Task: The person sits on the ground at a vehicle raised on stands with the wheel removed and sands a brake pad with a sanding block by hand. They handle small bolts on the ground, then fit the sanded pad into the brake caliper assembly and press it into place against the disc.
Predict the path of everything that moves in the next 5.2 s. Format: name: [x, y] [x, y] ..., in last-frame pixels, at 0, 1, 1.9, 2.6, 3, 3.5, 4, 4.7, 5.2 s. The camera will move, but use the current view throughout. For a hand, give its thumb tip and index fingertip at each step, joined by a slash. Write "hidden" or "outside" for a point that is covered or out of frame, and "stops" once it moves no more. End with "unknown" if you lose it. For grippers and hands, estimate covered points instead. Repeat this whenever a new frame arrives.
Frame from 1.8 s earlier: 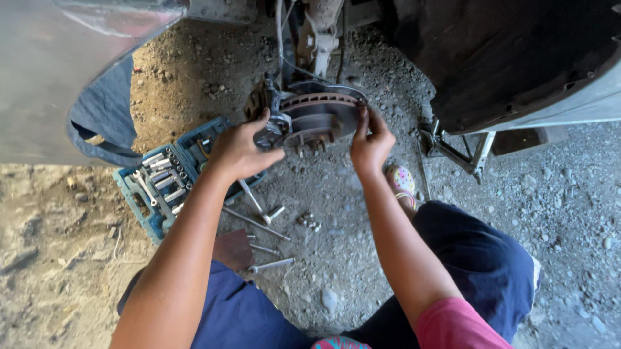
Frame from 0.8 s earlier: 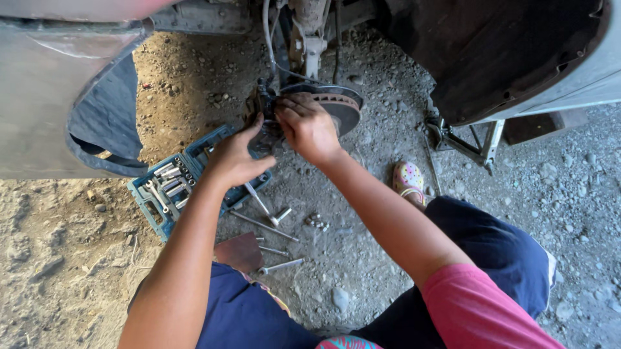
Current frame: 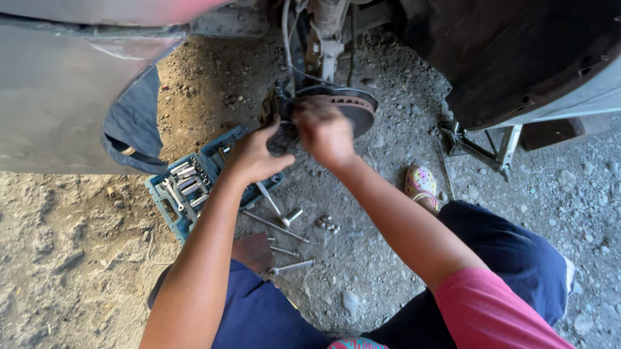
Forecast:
small reddish-brown sandpaper piece: [301, 110] [296, 114] [355, 108] [366, 130] [365, 128] [368, 110] [366, 123] [354, 141] [339, 151]
left hand: [291, 160]/[276, 116] [290, 164]/[273, 116] [279, 164]/[271, 114] [274, 164]/[268, 117] [272, 165]/[268, 118] [269, 166]/[266, 119] [272, 163]/[268, 116] stops
right hand: [303, 122]/[301, 115] [298, 123]/[297, 114] [358, 114]/[356, 109] [372, 126]/[363, 125] [369, 126]/[360, 126] [370, 118]/[366, 114] [372, 120]/[364, 117] [365, 130]/[354, 131] [355, 142]/[347, 139]

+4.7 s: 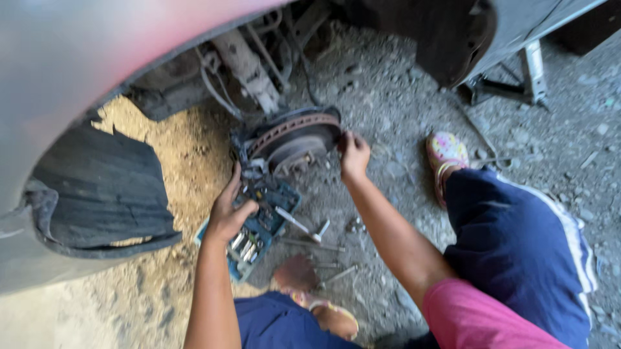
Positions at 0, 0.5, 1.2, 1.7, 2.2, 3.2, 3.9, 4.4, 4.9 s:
small reddish-brown sandpaper piece: [343, 142] [334, 157] [332, 158] [341, 142] [345, 128] [343, 124] [336, 120] [331, 117] [321, 170]
right hand: [348, 129]/[340, 133] [346, 142]/[337, 143] [345, 144]/[335, 140] [349, 131]/[338, 130] [357, 121]/[348, 120] [347, 124]/[340, 123] [340, 124]/[335, 122] [332, 127]/[330, 124] [331, 156]/[323, 155]

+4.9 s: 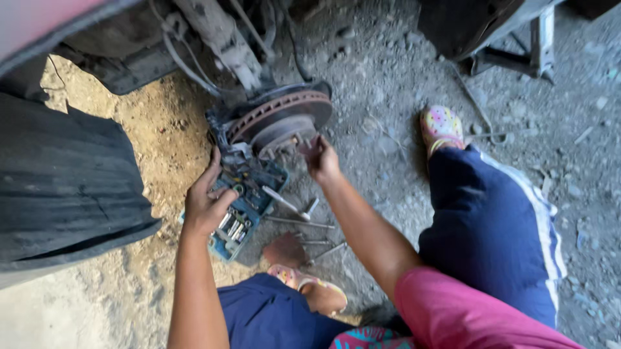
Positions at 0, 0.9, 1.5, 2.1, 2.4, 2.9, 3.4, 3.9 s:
small reddish-brown sandpaper piece: [310, 148] [287, 164] [291, 161] [282, 160] [315, 149] [300, 156] [325, 135] [282, 162]
right hand: [320, 133]/[312, 132] [293, 141]/[283, 137] [299, 147]/[294, 143] [288, 148]/[279, 141] [317, 137]/[317, 122] [306, 143]/[307, 132] [329, 131]/[329, 119] [288, 154]/[282, 145]

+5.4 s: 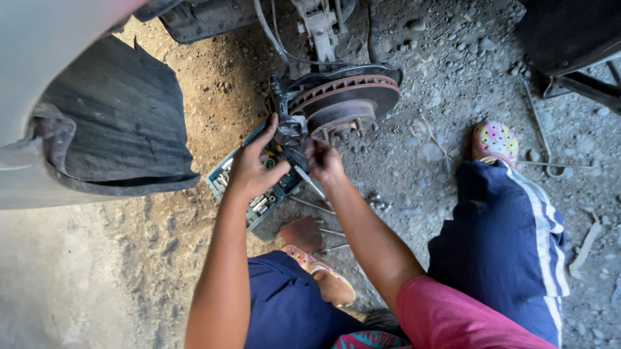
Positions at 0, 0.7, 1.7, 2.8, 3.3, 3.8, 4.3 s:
small reddish-brown sandpaper piece: [310, 148] [313, 149] [340, 140] [343, 141] [341, 144] [351, 138] [314, 147]
right hand: [314, 137]/[309, 130] [320, 130]/[312, 122] [340, 132]/[340, 126] [347, 133]/[350, 122] [339, 134]/[345, 120] [352, 130]/[359, 121] [321, 133]/[311, 123]

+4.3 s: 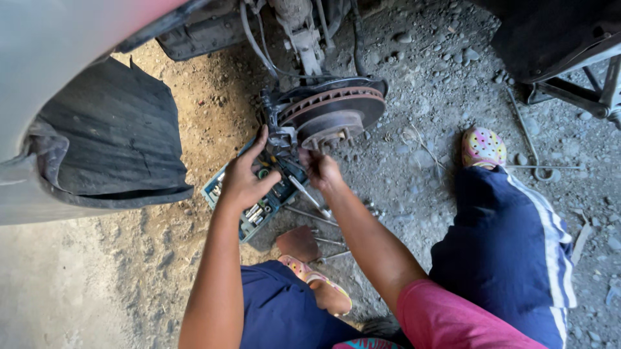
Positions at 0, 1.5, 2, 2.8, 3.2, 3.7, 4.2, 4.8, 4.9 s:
small reddish-brown sandpaper piece: [307, 157] [353, 99] [386, 106] [361, 98] [318, 114] [386, 98] [380, 93] [334, 111] [336, 103]
left hand: [277, 174]/[263, 124] [276, 170]/[264, 125] [276, 171]/[264, 124] [289, 164]/[272, 124] [287, 168]/[272, 123] [289, 168]/[272, 123] [292, 164]/[273, 119] stops
right hand: [313, 143]/[303, 134] [363, 118]/[354, 93] [390, 116]/[387, 99] [368, 114]/[358, 86] [329, 117]/[317, 101] [394, 112]/[386, 91] [375, 93]/[384, 89] [343, 101]/[341, 93] [340, 102]/[346, 97]

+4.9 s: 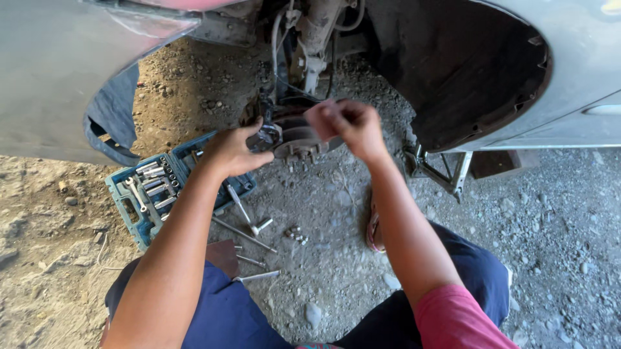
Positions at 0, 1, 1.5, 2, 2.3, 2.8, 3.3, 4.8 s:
small reddish-brown sandpaper piece: [322, 120] [346, 122] [280, 119] [290, 136] [300, 150] [297, 140] [298, 129] [286, 129]
right hand: [327, 120]/[330, 119] [344, 128]/[341, 116] [285, 127]/[275, 114] [291, 143]/[284, 126] [306, 149]/[299, 143] [300, 144]/[295, 140] [305, 136]/[299, 134] [292, 131]/[287, 122]

